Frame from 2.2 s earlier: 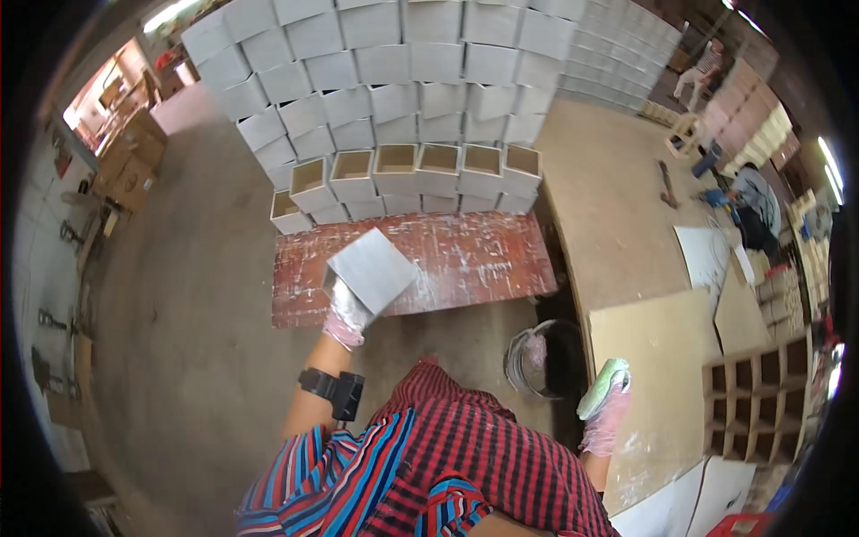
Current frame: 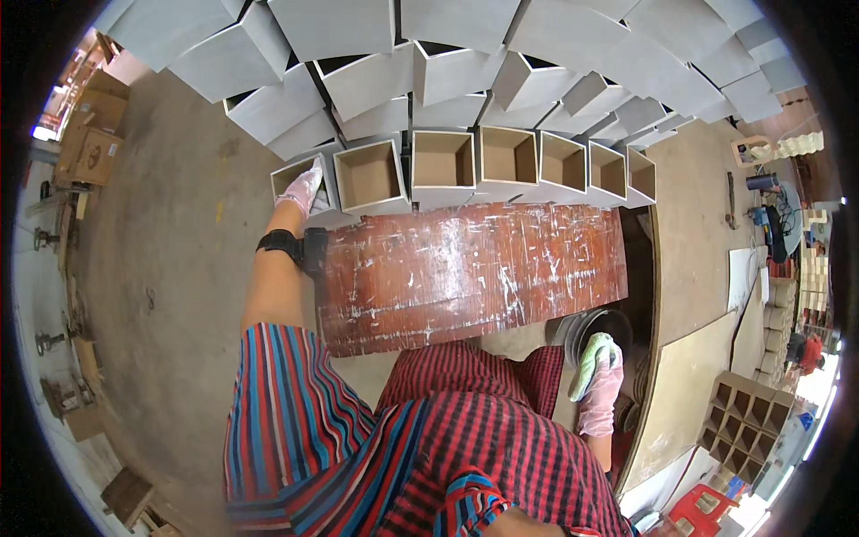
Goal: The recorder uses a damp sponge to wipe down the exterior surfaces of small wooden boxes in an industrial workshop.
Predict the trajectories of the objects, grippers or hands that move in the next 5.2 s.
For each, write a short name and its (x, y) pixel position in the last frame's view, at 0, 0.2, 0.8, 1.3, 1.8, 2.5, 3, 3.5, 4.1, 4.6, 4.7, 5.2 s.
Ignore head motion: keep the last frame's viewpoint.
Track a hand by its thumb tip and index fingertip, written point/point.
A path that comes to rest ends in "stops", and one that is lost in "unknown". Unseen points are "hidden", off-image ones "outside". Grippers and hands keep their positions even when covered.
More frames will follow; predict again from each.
left hand: (317, 171)/(325, 171) (321, 168)/(326, 166) (315, 167)/(323, 174) (312, 169)/(319, 172) (336, 207)/(329, 178) (378, 216)/(375, 182) (389, 215)/(382, 184) (391, 211)/(384, 184) (398, 214)/(386, 192) (402, 200)/(393, 193) stops

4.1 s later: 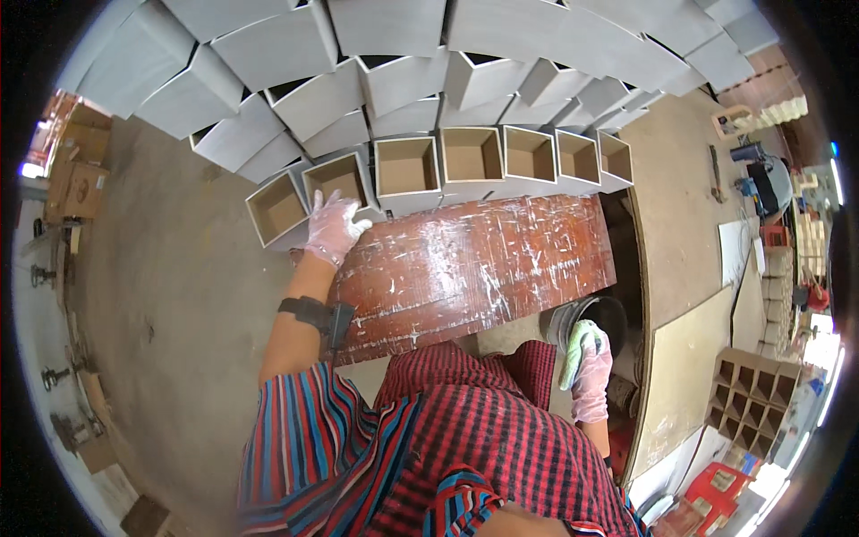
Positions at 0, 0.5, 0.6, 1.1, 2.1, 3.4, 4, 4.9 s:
green and white sponge: (574, 352) (575, 350) (572, 347) (572, 348) (568, 348) (601, 434) (599, 475) (628, 470)
left hand: (367, 223)/(355, 203) (370, 210)/(362, 204) (366, 208)/(359, 204) (366, 207)/(360, 203) (368, 212)/(363, 201) (466, 375)/(461, 360) (416, 367)/(415, 363) (554, 379)/(554, 372)
right hand: (585, 334)/(586, 325) (585, 330)/(585, 321) (584, 330)/(584, 321) (583, 329)/(583, 320) (578, 327)/(577, 319) (616, 422)/(617, 414) (613, 471)/(615, 464) (639, 466)/(638, 458)

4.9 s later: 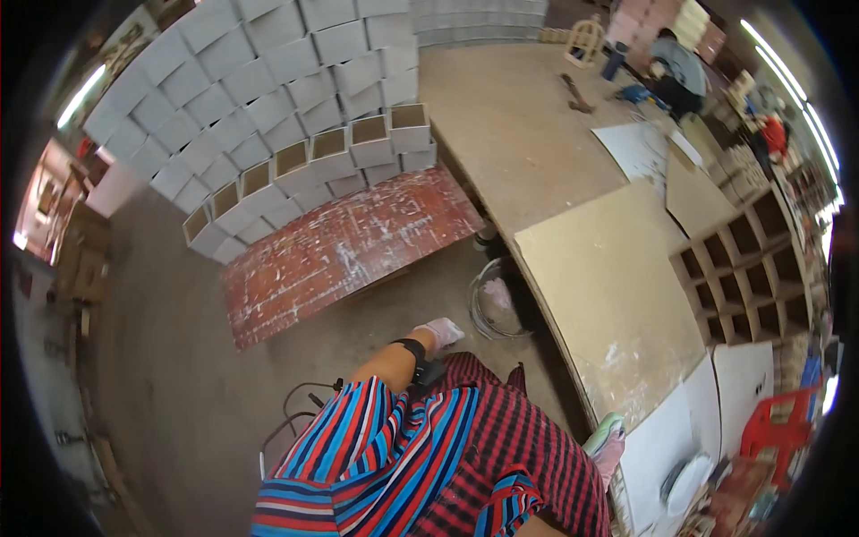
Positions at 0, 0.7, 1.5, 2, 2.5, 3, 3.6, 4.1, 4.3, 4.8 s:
green and white sponge: (603, 434) (630, 432) (637, 466) (634, 482) (681, 483) (667, 478) (670, 490) (676, 443) (681, 427) (673, 421)
brown wooden box: (768, 215) (768, 215) (768, 215) (777, 191) (697, 352) (670, 405) (667, 425) (642, 412) (638, 415) (631, 414)
left hand: (450, 342)/(452, 337) (438, 381)/(434, 385) (759, 188)/(750, 198) (770, 165)/(772, 165) (702, 322)/(695, 319) (673, 385)/(670, 387) (673, 400)/(668, 403) (659, 375)/(646, 389) (657, 374)/(644, 391) (647, 373)/(631, 392)
right hand: (615, 422)/(613, 415) (642, 421)/(642, 416) (653, 459)/(650, 455) (649, 479)/(646, 473) (683, 483)/(683, 485) (670, 474)/(671, 476) (683, 483)/(678, 481) (679, 447)/(681, 440) (681, 429)/(685, 425) (673, 424)/(679, 420)

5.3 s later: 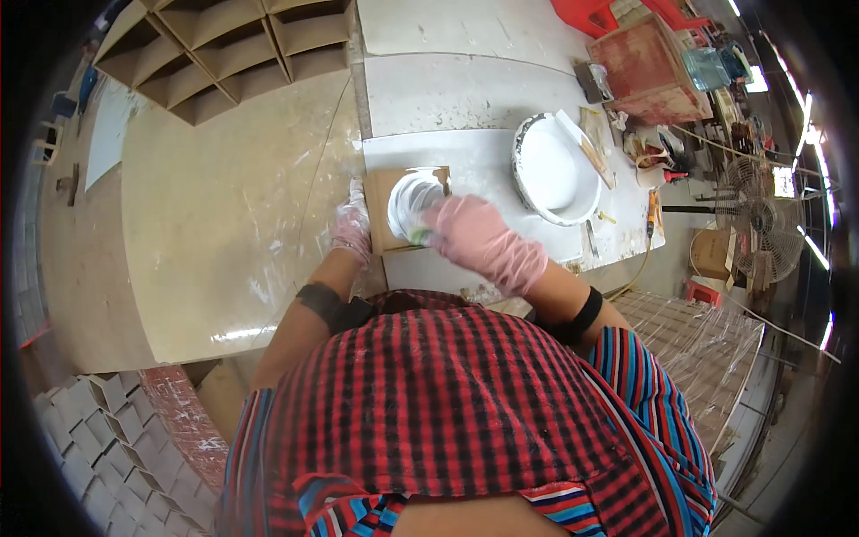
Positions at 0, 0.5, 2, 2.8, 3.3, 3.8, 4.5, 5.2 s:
green and white sponge: (423, 228) (401, 221) (378, 177) (450, 168) (465, 252) (446, 229) (434, 270) (469, 222)
brown wooden box: (407, 209) (412, 209) (413, 211) (398, 214) (401, 210) (413, 201) stops
left hand: (352, 180)/(370, 202) (360, 177)/(372, 202) (365, 182)/(370, 206) (354, 188)/(365, 205) (351, 180)/(359, 207) (363, 175)/(375, 196) (377, 181)/(376, 199) (362, 178)/(372, 199)
right hand: (431, 238)/(428, 216) (403, 215)/(394, 198) (400, 170)/(393, 158) (458, 175)/(451, 158) (469, 253)/(462, 234) (446, 218)/(454, 191) (432, 277)/(419, 245) (483, 220)/(463, 205)

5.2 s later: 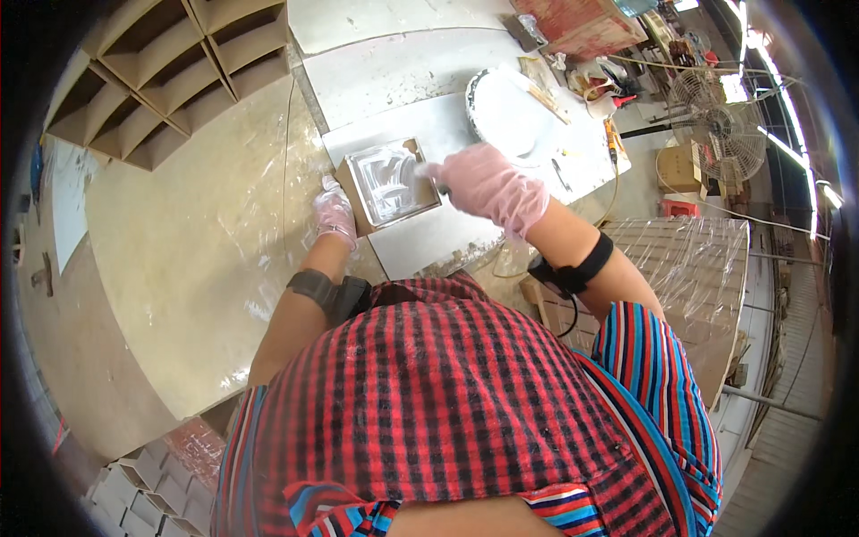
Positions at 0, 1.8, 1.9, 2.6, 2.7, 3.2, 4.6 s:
green and white sponge: (443, 187) (450, 224) (450, 228) (400, 254) (438, 228) (444, 228) (392, 224)
left hand: (326, 178)/(341, 197) (327, 173)/(343, 192) (329, 172)/(344, 192) (328, 170)/(341, 194) (325, 172)/(342, 193) (323, 172)/(341, 189) (359, 199)/(338, 203)
right hand: (456, 181)/(432, 172) (459, 225)/(440, 198) (459, 230)/(439, 201) (409, 258)/(394, 221) (442, 239)/(423, 204) (445, 231)/(429, 192) (401, 219)/(386, 207)

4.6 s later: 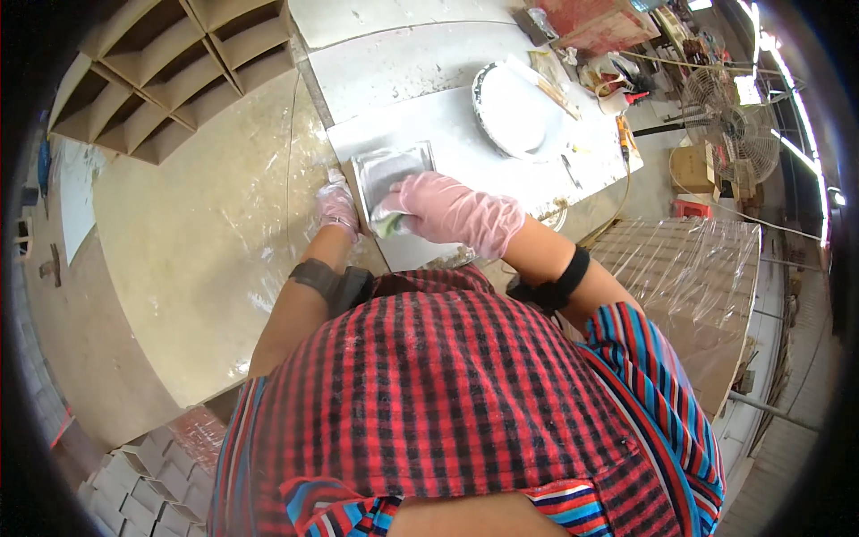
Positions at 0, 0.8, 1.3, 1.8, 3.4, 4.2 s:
green and white sponge: (389, 220) (380, 144) (369, 222) (380, 220) (416, 120) (450, 198)
brown wooden box: (393, 185) (400, 178) (376, 181) (388, 174) stops
left hand: (361, 194)/(340, 198) (350, 163)/(362, 173) (322, 200)/(318, 205) (345, 192)/(339, 190) (393, 220)/(388, 213) (396, 223)/(394, 190)
right hand: (399, 215)/(383, 203) (397, 140)/(386, 124) (376, 225)/(355, 218) (398, 219)/(377, 213) (419, 128)/(419, 113) (453, 206)/(451, 187)

